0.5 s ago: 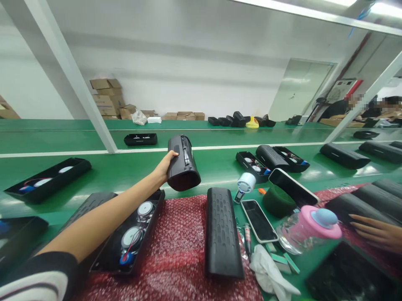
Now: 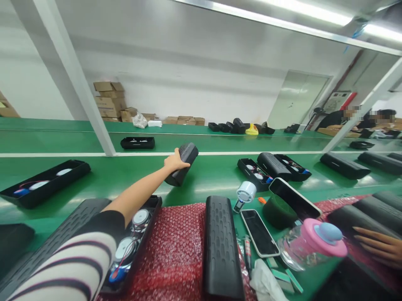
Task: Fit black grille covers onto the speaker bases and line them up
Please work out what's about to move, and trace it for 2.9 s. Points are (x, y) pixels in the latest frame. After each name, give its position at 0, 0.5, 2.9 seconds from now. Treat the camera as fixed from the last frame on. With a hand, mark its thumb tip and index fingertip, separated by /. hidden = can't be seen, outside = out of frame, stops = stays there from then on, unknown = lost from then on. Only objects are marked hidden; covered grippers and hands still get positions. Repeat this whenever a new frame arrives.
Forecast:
black speaker with grille: (182, 164) (187, 167) (195, 178)
black speaker with grille: (222, 248) (220, 240) (210, 238)
left hand: (187, 159)/(179, 150) (199, 177)/(195, 160) (222, 241)/(199, 203)

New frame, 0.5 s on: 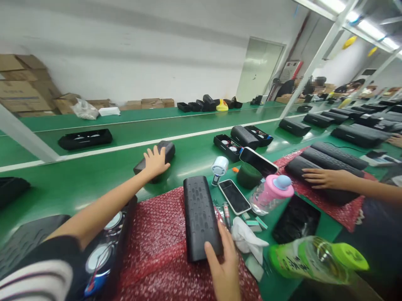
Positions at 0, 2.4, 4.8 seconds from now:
black speaker with grille: (155, 159) (165, 170) (165, 170)
black speaker with grille: (202, 217) (193, 218) hidden
black grille cover: (31, 238) (31, 238) (20, 295)
left hand: (171, 166)/(164, 149) (202, 219)/(175, 191) unknown

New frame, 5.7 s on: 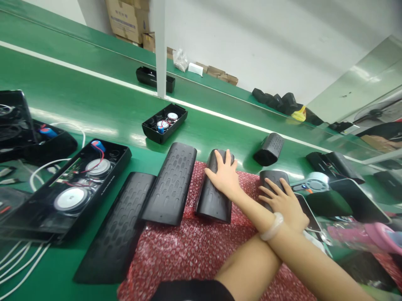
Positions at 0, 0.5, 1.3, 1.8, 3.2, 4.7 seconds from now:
black speaker with grille: (276, 190) (274, 190) (274, 190) (274, 190) (277, 191) (348, 229)
left hand: (307, 210)/(294, 190) (297, 204)/(284, 184) (297, 201)/(284, 186) (296, 200)/(282, 184) (300, 212)/(283, 179) unknown
right hand: (208, 169)/(217, 152) (208, 169)/(217, 152) (202, 169)/(217, 148) (207, 168)/(219, 147) (213, 171)/(220, 159) (354, 276)/(351, 229)

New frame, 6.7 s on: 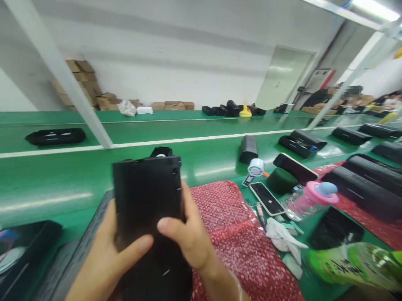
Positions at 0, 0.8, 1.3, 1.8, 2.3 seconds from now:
black speaker with grille: (153, 226) (150, 244) stops
left hand: (154, 228)/(140, 196) (154, 236)/(142, 194) (153, 236)/(141, 193) (155, 234)/(144, 195) (155, 232)/(143, 193)
right hand: (153, 228)/(167, 176) (161, 220)/(170, 184) (159, 224)/(169, 183) (159, 224)/(173, 182) (157, 227)/(174, 180)

